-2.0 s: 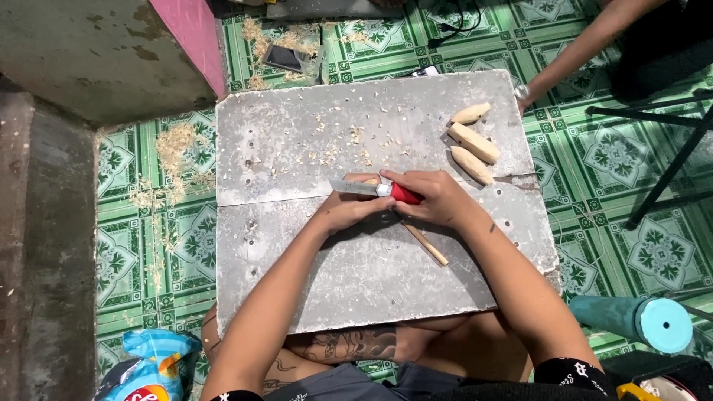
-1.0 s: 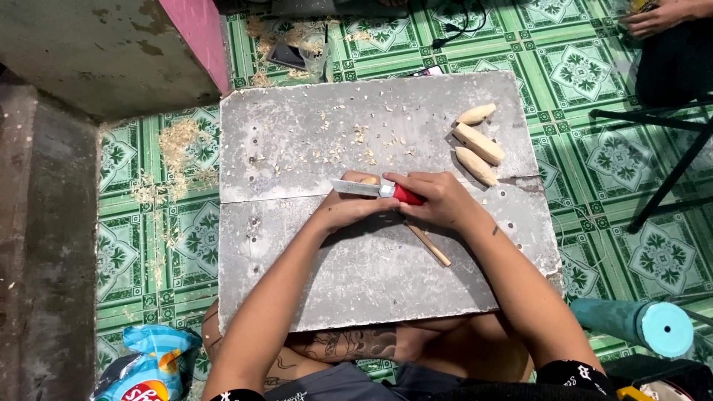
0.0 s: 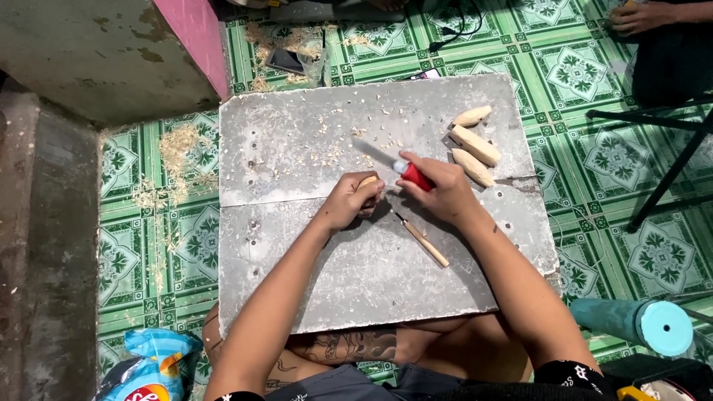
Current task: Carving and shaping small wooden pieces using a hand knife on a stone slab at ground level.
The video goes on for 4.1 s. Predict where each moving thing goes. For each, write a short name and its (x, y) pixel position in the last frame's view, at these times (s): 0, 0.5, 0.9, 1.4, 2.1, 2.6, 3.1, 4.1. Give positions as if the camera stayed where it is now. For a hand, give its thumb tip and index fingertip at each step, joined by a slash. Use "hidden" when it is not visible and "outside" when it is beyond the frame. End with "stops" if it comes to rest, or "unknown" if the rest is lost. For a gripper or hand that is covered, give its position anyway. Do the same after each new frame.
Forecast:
red-handled utility knife: (397, 165) (384, 186) (383, 189) (386, 173) (381, 183) (392, 169) (385, 181) (383, 185)
left hand: (384, 182)/(375, 197) (396, 201)/(384, 198) (394, 200)/(372, 201) (393, 187)/(361, 203) (395, 194)/(366, 200) (380, 177)/(368, 194) (392, 195)/(376, 197) (401, 197)/(375, 199)
right hand: (402, 183)/(401, 153) (397, 199)/(389, 173) (396, 202)/(387, 176) (399, 193)/(394, 167) (395, 197)/(390, 172) (399, 186)/(398, 159) (395, 194)/(393, 168) (396, 199)/(388, 174)

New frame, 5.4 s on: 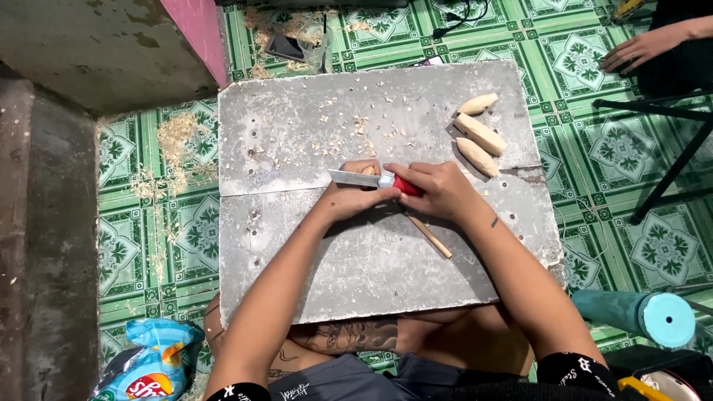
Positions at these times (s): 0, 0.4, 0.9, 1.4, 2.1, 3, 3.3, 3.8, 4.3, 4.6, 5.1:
red-handled utility knife: (383, 182) (384, 186) (387, 175) (382, 187) (387, 172) (386, 174) (383, 184) (387, 171) (416, 140) (405, 145) (394, 160)
left hand: (400, 195)/(375, 191) (403, 197)/(373, 199) (402, 189)/(369, 193) (401, 201)/(376, 201) (400, 188)/(371, 197) (398, 189)/(373, 195) (402, 197)/(381, 196) (401, 185)/(374, 195) (382, 170)/(382, 156) (379, 170)/(378, 161) (377, 168)/(382, 171)
right hand: (398, 194)/(389, 169) (397, 196)/(388, 170) (401, 189)/(393, 163) (397, 198)/(386, 171) (399, 188)/(391, 158) (398, 188)/(390, 161) (396, 195)/(387, 171) (398, 185)/(392, 156) (414, 161)/(417, 134) (408, 164)/(410, 141) (402, 177)/(398, 154)

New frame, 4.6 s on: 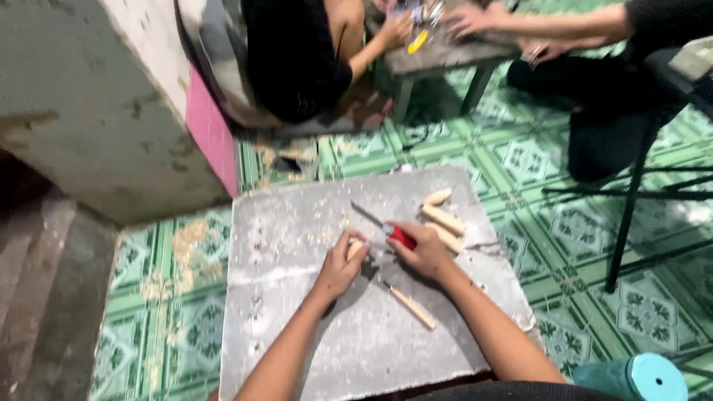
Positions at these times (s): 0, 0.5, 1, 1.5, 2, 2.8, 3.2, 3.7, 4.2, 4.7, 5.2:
red-handled utility knife: (385, 227) (377, 240) (371, 258) (369, 252) (367, 254) (377, 240) (376, 241) (370, 255) (371, 257) (371, 249) (370, 256)
small tapered wooden piece: (354, 250) (354, 250) (356, 252) (351, 263) (352, 265) (353, 252) (350, 250) (354, 246) (356, 247) (356, 253) (357, 247)
left hand: (366, 249)/(365, 242) (364, 248)/(369, 250) (373, 267)/(369, 265) (372, 263)/(362, 276) (372, 265)/(368, 268) (361, 249)/(364, 247) (362, 260)/(358, 241) (379, 266)/(367, 257) (381, 265)/(365, 261) (376, 260)/(356, 263) (375, 265)/(361, 260)
right hand: (390, 243)/(389, 224) (385, 254)/(380, 235) (382, 271)/(371, 251) (381, 264)/(373, 245) (381, 268)/(370, 248) (384, 254)/(377, 236) (384, 257)/(378, 236) (380, 265)/(373, 244) (381, 266)/(372, 246) (381, 260)/(374, 240) (380, 265)/(372, 246)

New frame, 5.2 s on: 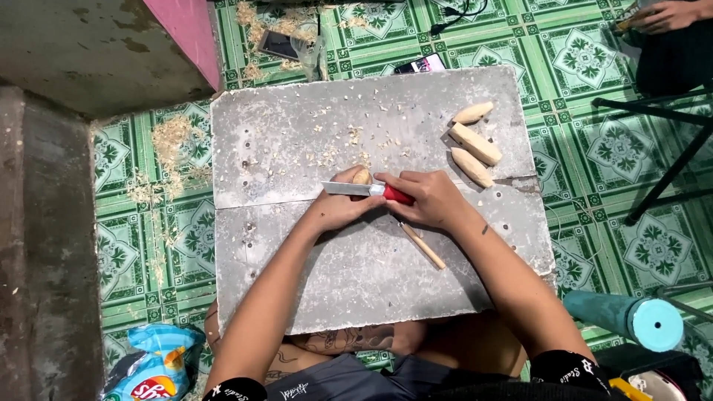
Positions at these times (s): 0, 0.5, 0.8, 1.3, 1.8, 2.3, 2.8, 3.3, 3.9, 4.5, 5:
red-handled utility knife: (374, 190) (373, 184) (376, 181) (374, 190) (376, 181) (375, 189) (377, 182) (377, 181) (376, 186) (379, 169) (376, 184)
left hand: (379, 201)/(363, 194) (383, 193)/(362, 195) (387, 193)/(359, 189) (386, 198)/(367, 193) (391, 190)/(360, 190) (386, 201)/(366, 194) (389, 192)/(359, 191) (393, 194)/(361, 190) (391, 197)/(365, 194) (393, 183)/(355, 187) (387, 196)/(365, 189)
right hand: (385, 201)/(378, 179) (386, 196)/(380, 172) (386, 193)/(382, 171) (387, 200)/(378, 178) (389, 194)/(382, 169) (388, 200)/(378, 178) (391, 195)/(384, 171) (390, 195)/(383, 170) (390, 197)/(381, 171) (392, 188)/(386, 161) (390, 196)/(380, 171)

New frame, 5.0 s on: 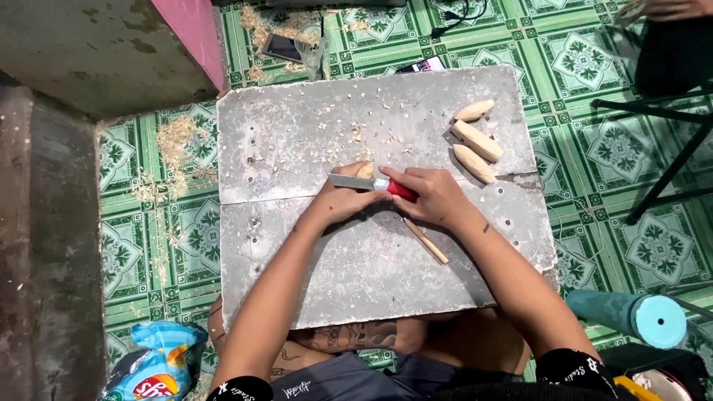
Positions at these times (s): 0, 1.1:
red-handled utility knife: (378, 184) (409, 142)
left hand: (389, 195)/(367, 188) (369, 166)/(372, 175)
right hand: (392, 196)/(382, 171) (411, 162)/(408, 147)

